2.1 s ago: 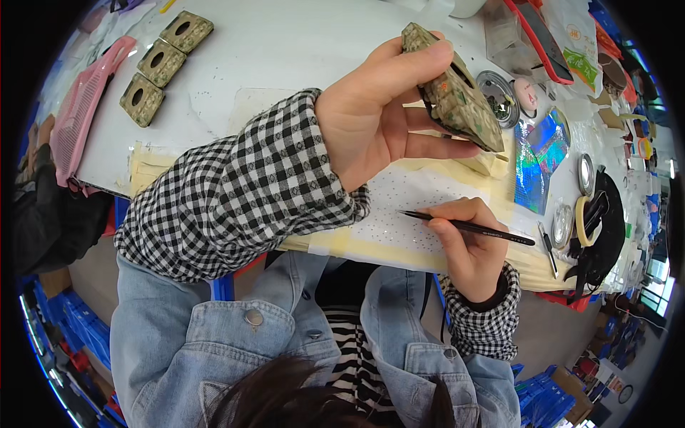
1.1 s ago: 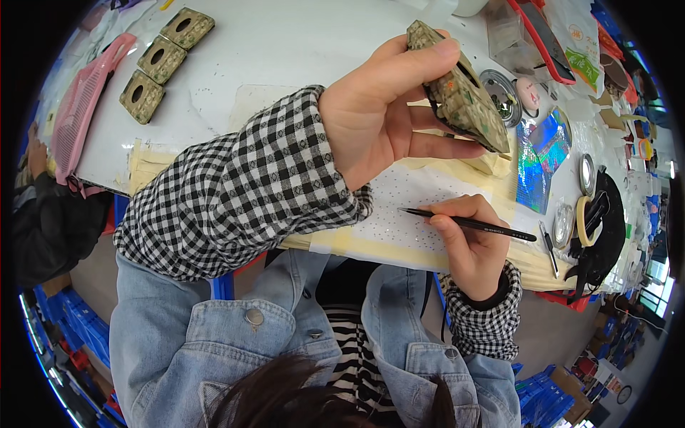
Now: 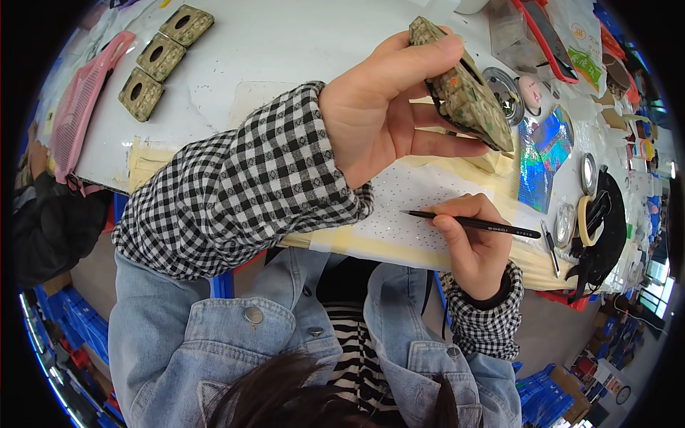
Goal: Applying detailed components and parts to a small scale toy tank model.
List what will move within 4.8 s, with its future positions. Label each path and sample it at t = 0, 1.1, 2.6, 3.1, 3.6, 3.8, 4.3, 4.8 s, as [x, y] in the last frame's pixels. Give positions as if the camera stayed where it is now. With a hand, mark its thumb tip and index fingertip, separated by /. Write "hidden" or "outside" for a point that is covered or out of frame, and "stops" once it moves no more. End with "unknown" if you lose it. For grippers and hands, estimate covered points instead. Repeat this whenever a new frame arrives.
black tweezers: [473, 223] [474, 223] [584, 245] [587, 190] [575, 181] stops
left hand: [481, 36]/[475, 52] [488, 39]/[472, 49] [429, 36]/[457, 47] [442, 40]/[455, 47] [447, 40]/[454, 46] [446, 41]/[454, 46] [446, 44]/[449, 45] [455, 50]/[446, 47]
right hand: [435, 219]/[439, 213] [436, 219]/[439, 215] [574, 241]/[570, 225] [544, 161]/[548, 148] [537, 151]/[539, 143] [538, 150]/[538, 142] [528, 148]/[535, 139] [534, 149]/[541, 139]

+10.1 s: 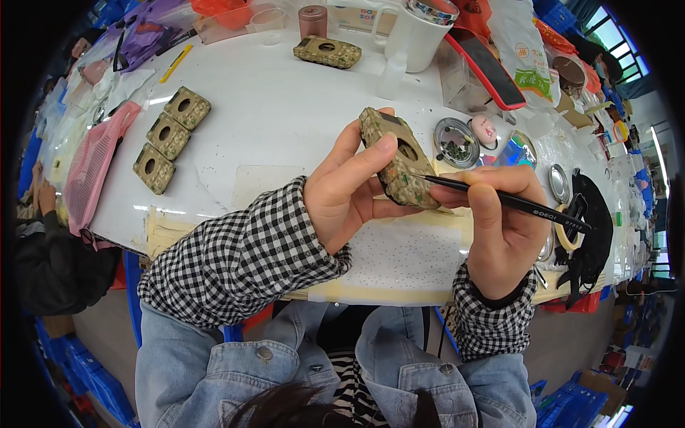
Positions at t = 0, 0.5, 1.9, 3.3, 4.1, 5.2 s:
camouflage toy tank hull: [399, 157] [399, 157] [399, 157] [396, 157] [399, 160] [408, 170]
black tweezers: [506, 199] hidden [507, 197] [488, 219] [540, 236] [501, 202]
small wooden glue pick: hidden hidden hidden [456, 190] [509, 188] [448, 173]
left hand: [387, 128]/[399, 120] [384, 128]/[400, 119] [392, 132]/[396, 122] [366, 128]/[404, 135] [369, 130]/[407, 138] [379, 135]/[417, 146]

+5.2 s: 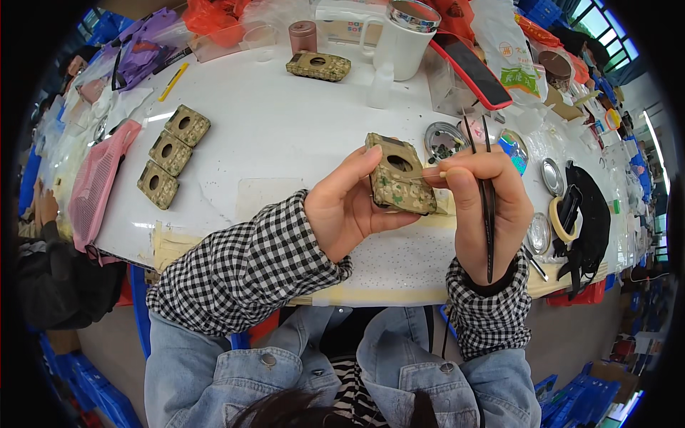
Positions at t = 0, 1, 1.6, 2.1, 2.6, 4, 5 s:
camouflage toy tank hull: [399, 174] [386, 161] [386, 160] [387, 162] hidden [390, 163] [393, 169]
black tweezers: [487, 198] [475, 211] [474, 265] [466, 258] [466, 258] [522, 198] [486, 179]
small wooden glue pick: [437, 174] [447, 186] [452, 192] stops
left hand: [370, 144]/[407, 151] [349, 134]/[394, 142] stops
right hand: [446, 170]/[449, 169] [458, 189]/[467, 176] [449, 268]/[447, 258] [440, 260]/[441, 258] [440, 261]/[442, 258] [503, 193]/[501, 187] [443, 179]/[446, 170]

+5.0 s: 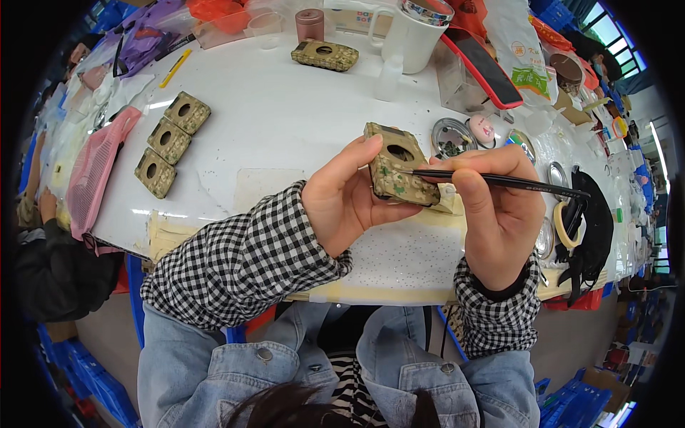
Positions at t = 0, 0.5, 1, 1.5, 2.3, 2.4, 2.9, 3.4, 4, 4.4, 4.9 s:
black tweezers: [499, 180] [498, 180] [497, 180] [498, 179] [496, 180] [496, 179] [496, 179] [540, 221] [494, 220] [494, 218] [529, 232]
small wooden glue pick: [459, 191] [459, 191] [459, 191] [459, 191] [459, 191] [459, 191] [459, 191] [459, 191] [461, 192] [460, 194] [501, 192]

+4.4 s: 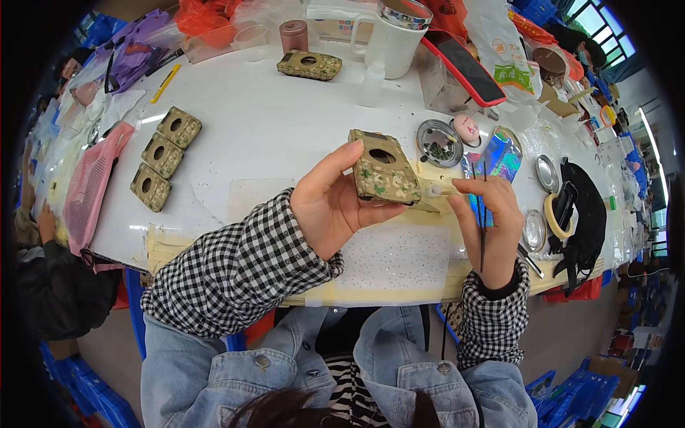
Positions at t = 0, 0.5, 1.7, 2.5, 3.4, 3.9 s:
black tweezers: [482, 214] [515, 224] [482, 198] [485, 209] [458, 261] [455, 264]
small wooden glue pick: [446, 193] [484, 187] [432, 171] [450, 184] [446, 192] [446, 192]
right hand: [459, 197]/[467, 187] [488, 192]/[496, 182] [442, 167]/[445, 165] [464, 183]/[473, 179] [430, 261]/[433, 257] [425, 263]/[429, 258]

